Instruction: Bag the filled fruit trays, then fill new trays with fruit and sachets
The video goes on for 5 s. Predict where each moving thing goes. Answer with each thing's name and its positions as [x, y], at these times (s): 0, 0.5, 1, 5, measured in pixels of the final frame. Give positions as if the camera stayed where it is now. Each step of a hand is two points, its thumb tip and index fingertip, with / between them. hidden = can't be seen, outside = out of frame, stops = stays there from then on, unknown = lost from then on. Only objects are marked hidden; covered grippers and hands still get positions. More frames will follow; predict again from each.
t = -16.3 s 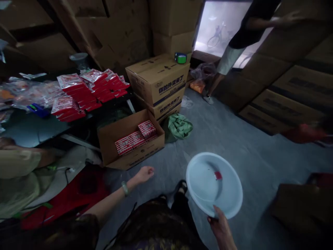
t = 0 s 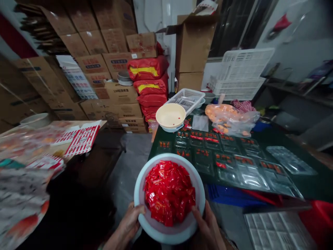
light blue plastic basin: [169, 198] [167, 114] [170, 115] [172, 117]
right hand: [193, 207]/[193, 198] [175, 122]/[179, 122] [176, 138]/[176, 141] [212, 165]/[209, 156]

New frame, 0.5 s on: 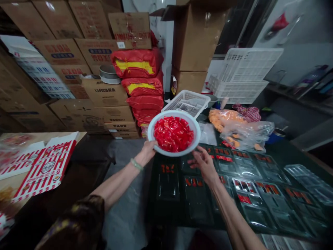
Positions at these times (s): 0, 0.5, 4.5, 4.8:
handful of red sachets: hidden hidden [215, 196] [221, 213]
left hand: [160, 143]/[160, 142] [168, 133]/[161, 124] [209, 183]/[219, 189] [214, 198]/[227, 206]
right hand: [194, 155]/[195, 149] [189, 171]/[188, 171] [245, 214]/[242, 202] [232, 209]/[229, 207]

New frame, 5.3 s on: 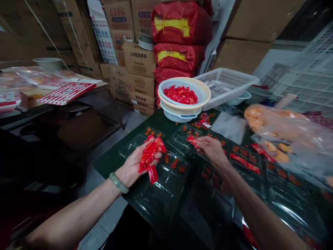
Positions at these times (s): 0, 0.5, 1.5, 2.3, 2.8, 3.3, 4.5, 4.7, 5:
handful of red sachets: [150, 155] [157, 146] [152, 153] [108, 183] [117, 166] [138, 172] [126, 168] [130, 170] [125, 172]
red sachet: [192, 140] [188, 137] [181, 133] stops
red sachet: hidden hidden hidden [150, 141] [137, 138] [140, 137] stops
red sachet: hidden hidden hidden hidden hidden [143, 143] [150, 143] stops
red sachet: hidden hidden hidden hidden hidden hidden [173, 171] [159, 170] [159, 170]
left hand: [154, 142]/[157, 145] [159, 135]/[162, 136] [152, 139]/[157, 140] [114, 162]/[117, 163] [115, 151]/[117, 150] [136, 155]/[138, 156] [125, 153]/[127, 155] [129, 154]/[129, 157] [123, 156]/[124, 159]
right hand: [195, 142]/[195, 142] [170, 129]/[171, 134] [188, 137]/[191, 138] [145, 138]/[146, 139] [125, 141]/[132, 148] [146, 139]/[151, 143] [178, 167]/[180, 166] [165, 167]/[166, 169] [165, 152]/[162, 147]

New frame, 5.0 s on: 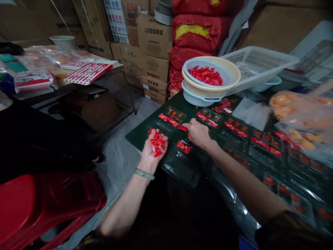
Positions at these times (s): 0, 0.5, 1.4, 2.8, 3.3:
handful of red sachets: [158, 143] [156, 146] [175, 144] [218, 152] [265, 226]
red sachet: [183, 128] [189, 123] hidden hidden hidden
red sachet: hidden hidden [187, 148] hidden [220, 162]
left hand: [154, 131]/[157, 132] [154, 133]/[157, 133] [171, 131]/[176, 133] [217, 141]/[222, 143] [288, 234]/[277, 234]
right hand: [190, 131]/[185, 127] [192, 125]/[192, 127] [189, 146]/[189, 146] [258, 178]/[255, 181] [281, 218]/[275, 219]

